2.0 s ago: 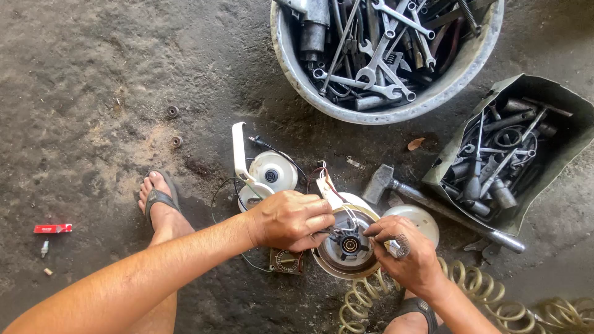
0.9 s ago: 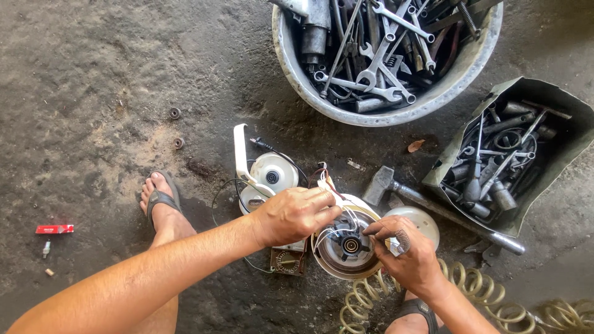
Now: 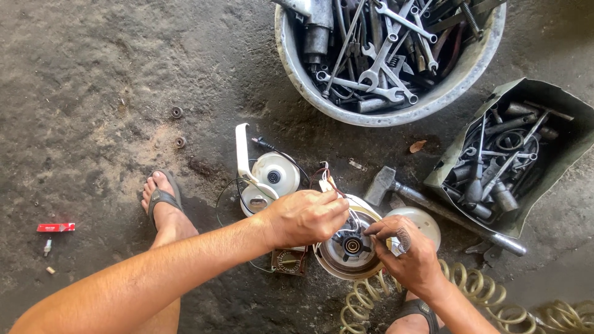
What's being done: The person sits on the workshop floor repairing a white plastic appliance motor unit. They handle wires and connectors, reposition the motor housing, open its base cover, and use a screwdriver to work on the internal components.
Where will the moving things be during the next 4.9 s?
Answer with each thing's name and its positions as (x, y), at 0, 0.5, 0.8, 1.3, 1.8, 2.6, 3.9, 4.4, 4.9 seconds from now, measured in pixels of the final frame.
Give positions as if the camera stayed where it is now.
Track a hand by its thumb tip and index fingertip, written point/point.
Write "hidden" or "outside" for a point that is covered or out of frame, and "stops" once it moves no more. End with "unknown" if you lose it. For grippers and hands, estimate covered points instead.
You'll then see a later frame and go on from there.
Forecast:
small black wired switch: hidden hidden hidden hidden hidden (316, 166) (322, 147) (295, 140) (295, 152)
left hand: (334, 216)/(338, 209) (333, 214)/(341, 208) (332, 214)/(341, 205) (332, 214)/(336, 208) (331, 211)/(336, 206) (307, 184)/(308, 165) (324, 151)/(314, 132) (283, 131)/(297, 133) (287, 152)/(292, 149)

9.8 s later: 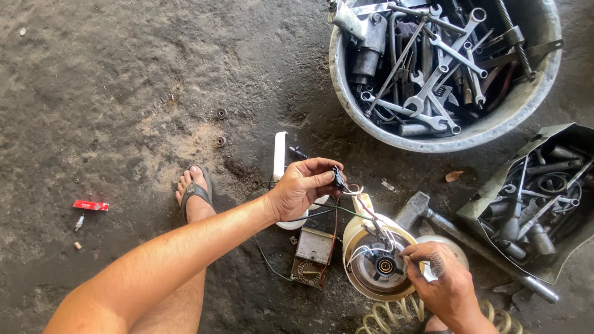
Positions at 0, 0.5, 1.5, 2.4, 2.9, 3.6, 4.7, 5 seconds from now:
small black wired switch: (338, 178) (341, 179) (340, 179) (338, 174) (336, 174) (335, 174) (362, 184) (363, 186)
red-handled screwdriver: (430, 266) (430, 266) (430, 266) (429, 266) (429, 266) (428, 265) (409, 227) (410, 228)
left hand: (330, 174)/(339, 166) (332, 176)/(342, 165) (331, 176)/(337, 165) (331, 170)/(338, 163) (329, 166)/(337, 161) (326, 164)/(335, 161) (357, 181)/(364, 173) (358, 182)/(365, 174)
right hand: (406, 262)/(414, 258) (407, 263)/(413, 257) (407, 264)/(414, 259) (406, 264)/(413, 258) (406, 263)/(414, 258) (407, 266)/(412, 258) (389, 209)/(393, 206) (388, 212)/(394, 206)

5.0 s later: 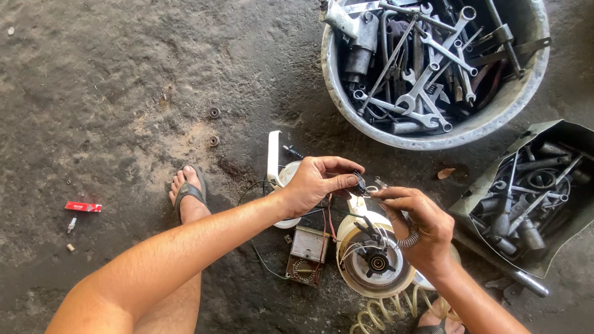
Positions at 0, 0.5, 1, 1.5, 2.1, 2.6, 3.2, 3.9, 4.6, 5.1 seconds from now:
left hand: (354, 179)/(361, 170) (358, 183)/(365, 173) (356, 181)/(363, 172) (357, 182)/(365, 173) (357, 183)/(365, 173) (357, 181)/(364, 173) (357, 181)/(364, 172) (354, 171)/(357, 170) (358, 172)/(349, 177) (360, 175)/(352, 179)

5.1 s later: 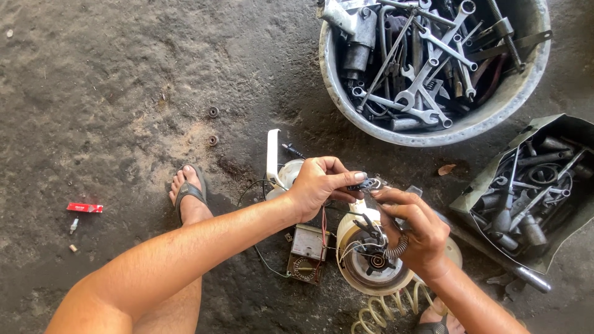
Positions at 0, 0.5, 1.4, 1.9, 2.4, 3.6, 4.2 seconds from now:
left hand: (359, 174)/(350, 178) (356, 177)/(362, 175) (357, 184)/(358, 184) (352, 192)/(359, 183) stops

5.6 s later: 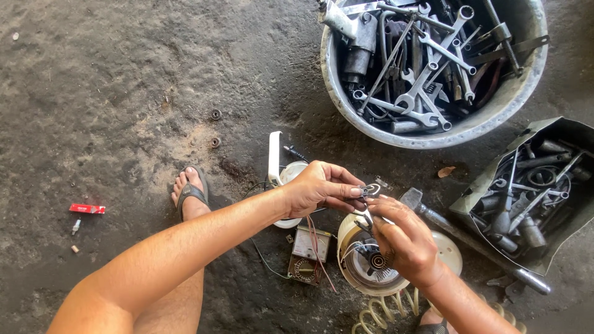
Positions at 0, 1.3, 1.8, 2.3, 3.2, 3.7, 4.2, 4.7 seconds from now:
white plastic motor housing: (372, 253) (372, 253) (374, 243) (373, 240) (357, 226) stops
small black wired switch: (366, 195) (329, 168) (337, 186) (349, 222) (314, 282) (324, 286) (340, 298) (366, 294)
red-handled screwdriver: (381, 239) hidden (378, 302) (378, 302) (378, 302) (378, 302) (378, 302) hidden
left hand: (356, 187)/(361, 186) (338, 165)/(340, 166) (351, 189)/(353, 187) (366, 241)/(366, 225) (329, 296)/(333, 281) (327, 289)/(331, 278) (341, 307)/(348, 280) (358, 300)/(359, 269)
right hand: (370, 223)/(376, 220) outside/(343, 332) (366, 192)/(372, 186) (350, 197)/(350, 188) (370, 262)/(366, 230) (394, 278)/(397, 241) outside/(399, 310) (387, 299)/(384, 288)

